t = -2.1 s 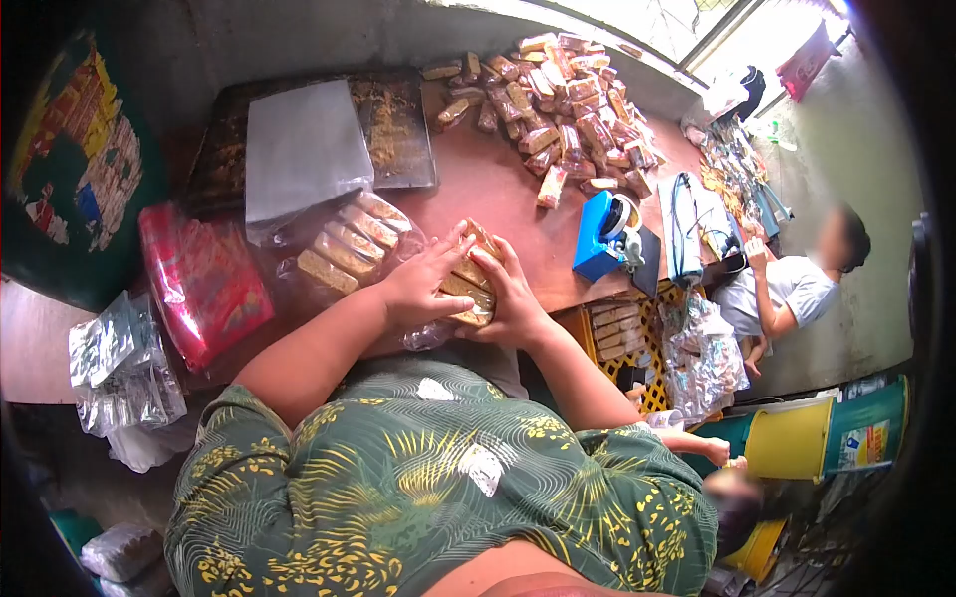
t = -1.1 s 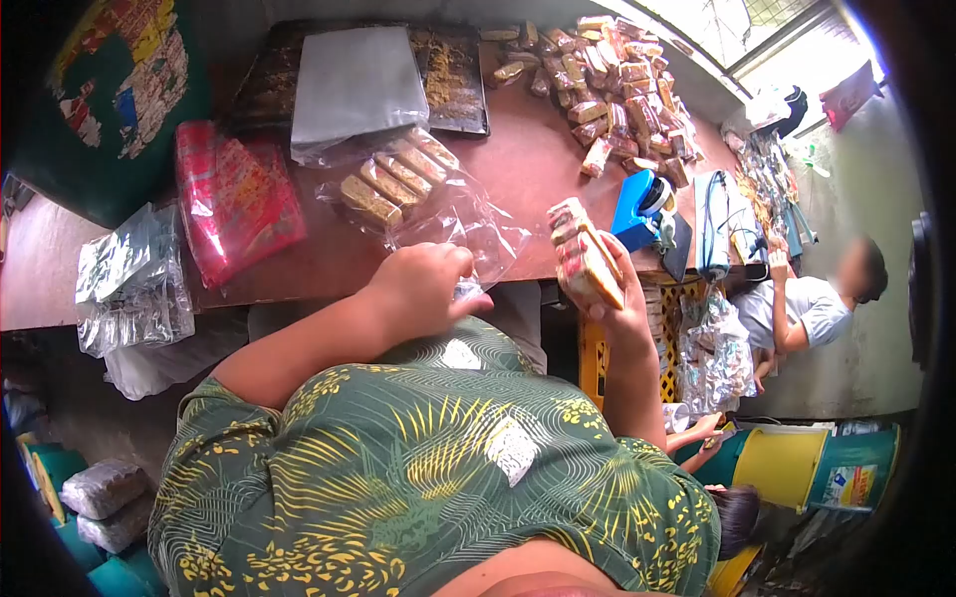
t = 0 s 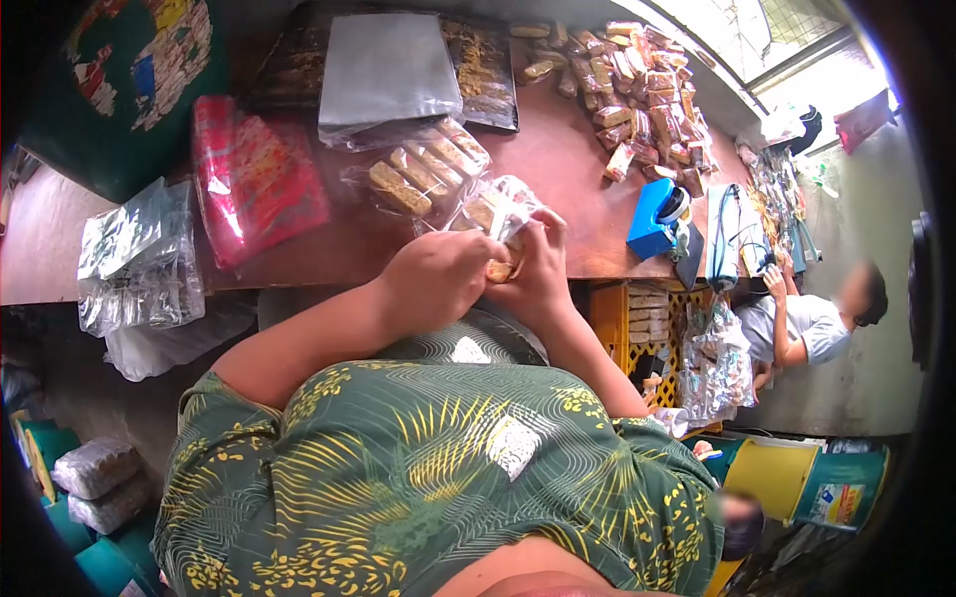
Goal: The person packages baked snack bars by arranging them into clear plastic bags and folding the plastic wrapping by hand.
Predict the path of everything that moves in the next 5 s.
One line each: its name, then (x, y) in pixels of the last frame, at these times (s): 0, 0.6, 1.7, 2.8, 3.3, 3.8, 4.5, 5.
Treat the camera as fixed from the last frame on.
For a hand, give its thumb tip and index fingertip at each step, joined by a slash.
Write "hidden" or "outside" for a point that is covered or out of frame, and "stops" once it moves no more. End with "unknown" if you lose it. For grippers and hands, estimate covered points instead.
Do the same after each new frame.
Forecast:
clear plastic bag of snack bars: (453, 190) (463, 195) (462, 213) (474, 244) (478, 243) (486, 226) (498, 202) (502, 199)
stack of wrapped snack bars: (497, 231) (476, 220) (455, 233) (454, 236) (456, 235) (463, 220) (476, 191) (480, 190)
left hand: (483, 269)/(499, 255) (523, 282)/(539, 262) (412, 188)/(436, 178) (431, 165)/(421, 165) (466, 175)/(449, 173) (474, 154)/(466, 153) (454, 232)/(444, 226) (449, 223)/(443, 217)
right hand: (480, 270)/(511, 216) (474, 247)/(499, 201) (528, 286)/(526, 253) (535, 207)/(536, 211) (541, 208)/(547, 213) (554, 192)/(557, 197) (543, 278)/(565, 279) (551, 270)/(570, 267)

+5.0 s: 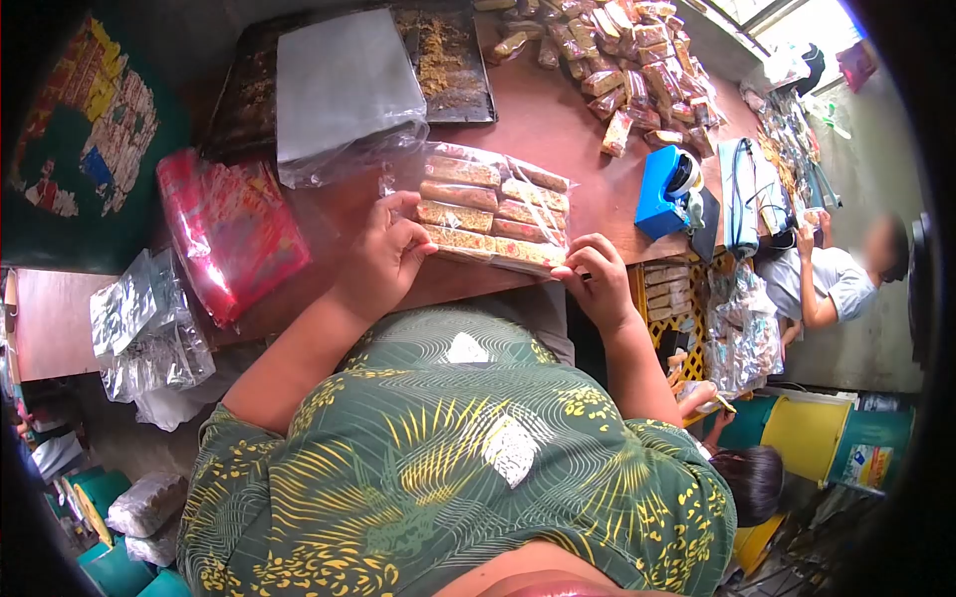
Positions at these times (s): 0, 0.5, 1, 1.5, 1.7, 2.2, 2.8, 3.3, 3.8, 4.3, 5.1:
clear plastic bag of snack bars: (484, 207) (489, 206) (490, 210) (492, 216) (492, 217) (492, 215) (492, 210) (493, 201) (492, 197) stops
stack of wrapped snack bars: (459, 201) (467, 201) (467, 203) (466, 210) (467, 210) (467, 211) (466, 206) (470, 197) (471, 192) stops
left hand: (430, 245)/(422, 241) (430, 244)/(424, 227) (433, 250)/(423, 250) (435, 266)/(426, 265) (430, 268)/(425, 268) (434, 272)/(427, 270) (432, 252)/(422, 251) (428, 242)/(440, 237) (448, 253)/(484, 253) (450, 242)/(482, 237) (427, 178)/(437, 139)
right hand: (550, 274)/(571, 267) (549, 271)/(572, 267) (565, 279)/(587, 277) (559, 301)/(562, 298) (558, 303)/(556, 302) (566, 284)/(578, 285) (577, 273)/(580, 269) (576, 260)/(578, 260) (579, 257)/(580, 258) (467, 263)/(481, 197) (460, 243)/(483, 174)

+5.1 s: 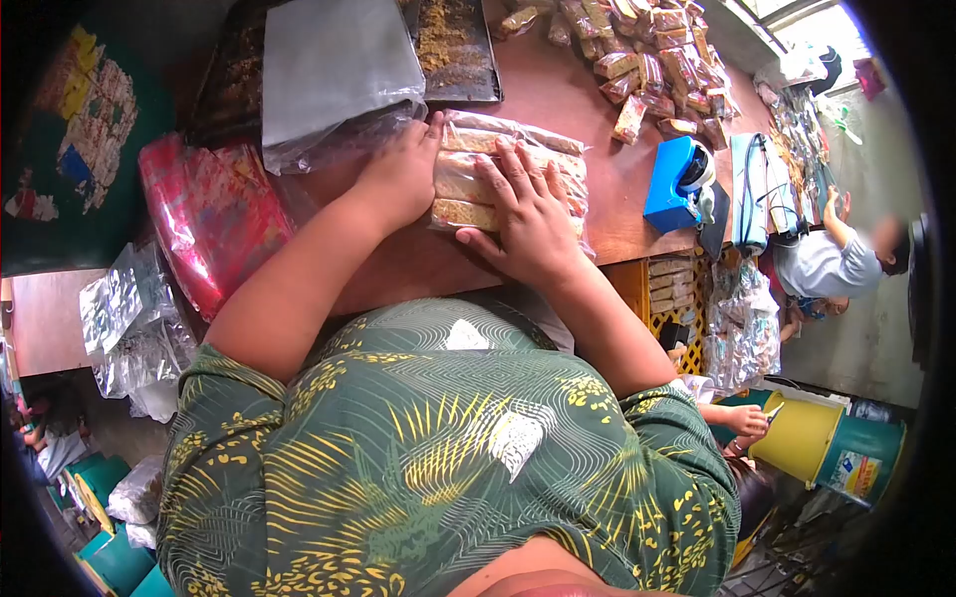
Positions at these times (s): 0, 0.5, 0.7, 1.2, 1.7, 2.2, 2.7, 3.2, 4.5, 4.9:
left hand: (425, 161)/(437, 119) (433, 168)/(432, 158) (430, 165)/(440, 151) (372, 235)/(372, 227) (345, 225)/(343, 217) (376, 233)/(374, 229) (379, 150)/(381, 127) (373, 130)/(364, 117) (438, 244)/(445, 240) (436, 242)/(445, 241)
right hand: (459, 233)/(486, 159) (461, 232)/(489, 156) (461, 233)/(490, 156) (463, 234)/(492, 157) (463, 235)/(490, 155) (463, 235)/(486, 156) (463, 236)/(488, 156) (464, 236)/(486, 155) (505, 256)/(491, 237) (564, 260)/(559, 252)

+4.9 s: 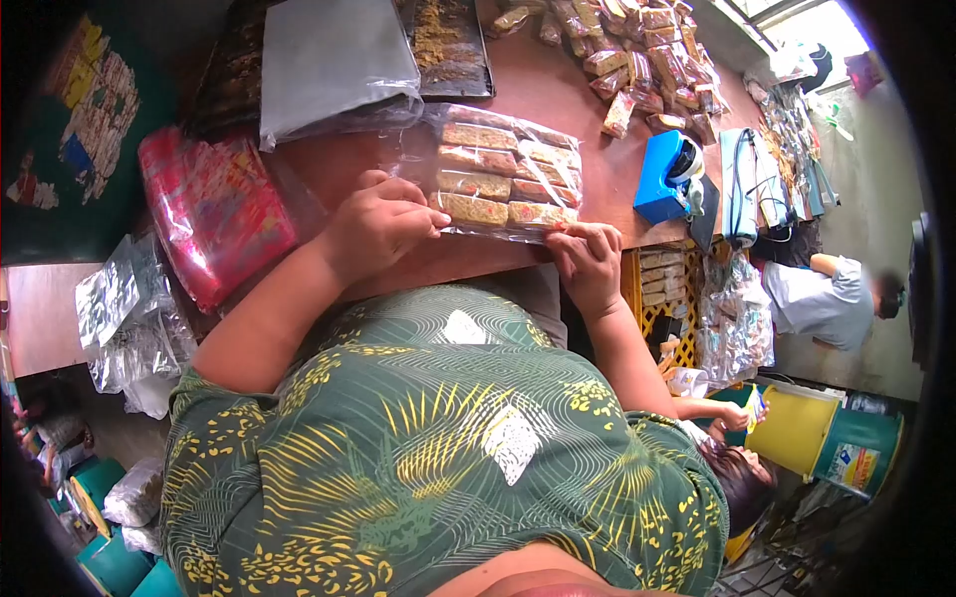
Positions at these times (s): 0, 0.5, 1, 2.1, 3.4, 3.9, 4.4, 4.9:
stack of wrapped snack bars: (475, 169) (473, 168) (474, 166) (474, 165) (480, 158) stops
left hand: (432, 230)/(440, 229) (426, 226)/(429, 233) (432, 230)/(430, 222) (415, 222)/(418, 214) (440, 209)/(491, 220) (441, 209)/(484, 209) (485, 217)/(492, 195) (482, 205)/(471, 197)
right hand: (556, 250)/(551, 241) (572, 248)/(571, 242) (578, 238)/(576, 236) (580, 240)/(589, 238) (581, 219)/(584, 218) (560, 211)/(571, 181) (502, 199)/(499, 163) (564, 234)/(582, 230)

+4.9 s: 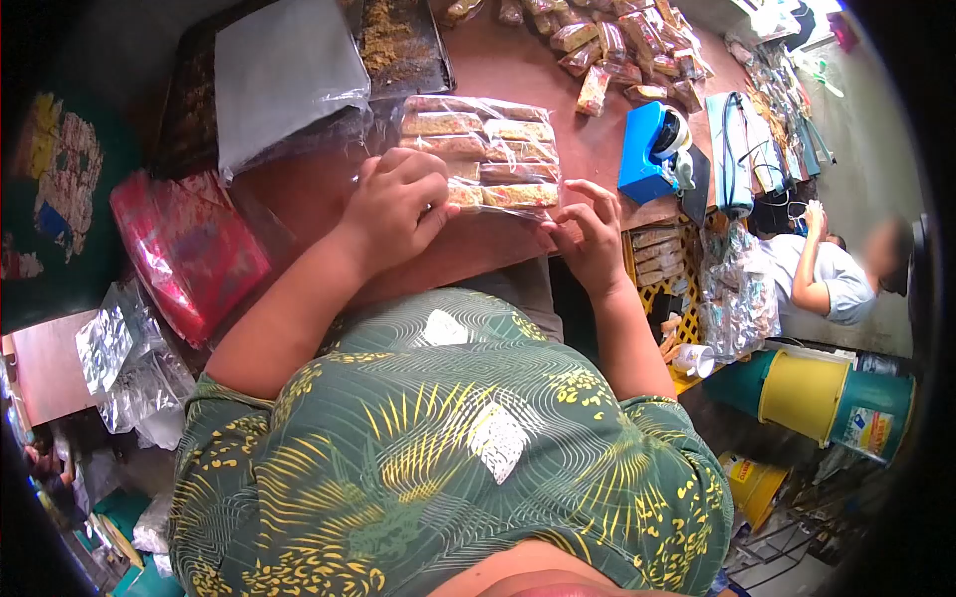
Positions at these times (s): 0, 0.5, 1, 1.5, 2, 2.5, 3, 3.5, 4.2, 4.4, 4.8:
clear plastic bag of snack bars: (469, 154) (471, 155) (471, 155) (472, 157) (469, 157) (463, 161) (452, 188) (486, 194) (489, 192) (474, 196) (455, 193)
stack of wrapped snack bars: (444, 151) (444, 151) (443, 151) (443, 150) (441, 150) (439, 159) (448, 212) (484, 215) (495, 218) (487, 225) (478, 213)
left hand: (449, 208)/(436, 202) (450, 206)/(439, 199) (445, 207)/(436, 200) (449, 204)/(445, 197) (445, 204)/(439, 200) (413, 218)/(395, 152) (460, 285)/(459, 277) (456, 288)/(463, 264) (499, 309)/(496, 296) (537, 323)/(535, 305) (495, 254)/(493, 245)
right hand: (543, 226)/(561, 220) (557, 224)/(570, 218) (566, 223)/(574, 220) (573, 191)/(573, 180) (562, 183)/(568, 174) (529, 205)/(546, 171) (534, 158)/(527, 132) (573, 207)/(577, 182) (488, 297)/(487, 274) (497, 285)/(499, 270) (493, 269)/(500, 247)

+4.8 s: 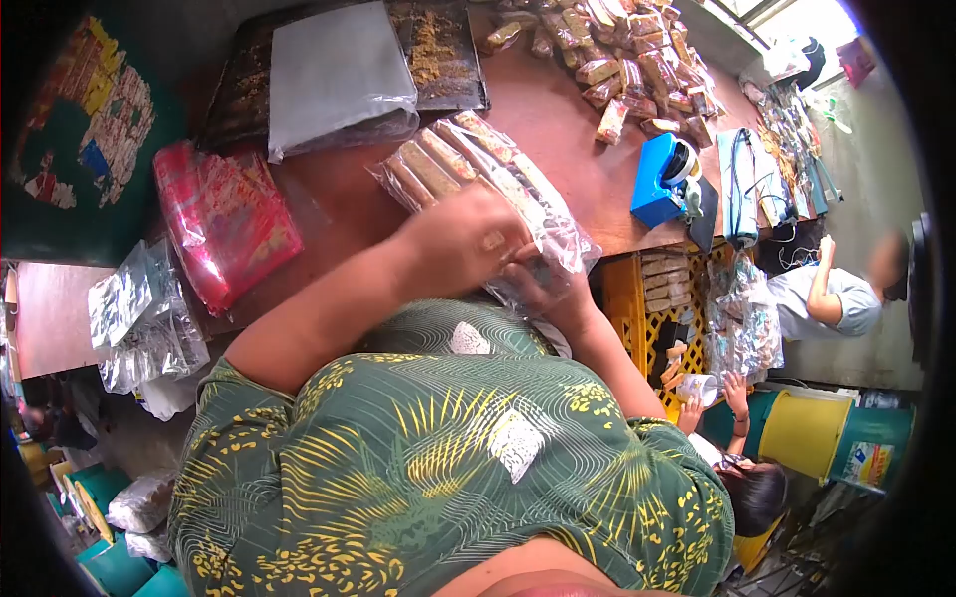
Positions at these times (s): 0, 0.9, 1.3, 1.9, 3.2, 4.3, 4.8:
single wrapped snack bar: (533, 223) (518, 228) (655, 272) (563, 164) stops
left hand: (519, 249)/(518, 241) (450, 188)/(431, 133) (449, 188)/(430, 132) (419, 171)/(406, 128) (436, 142)/(445, 130) (420, 152)/(429, 129) (458, 212)/(471, 206)
right hand: (513, 274)/(521, 254) (530, 261)/(540, 237) (691, 250)/(704, 236) (551, 304)/(544, 287) (481, 247)/(478, 202) (492, 280)/(513, 211) (519, 286)/(514, 242)

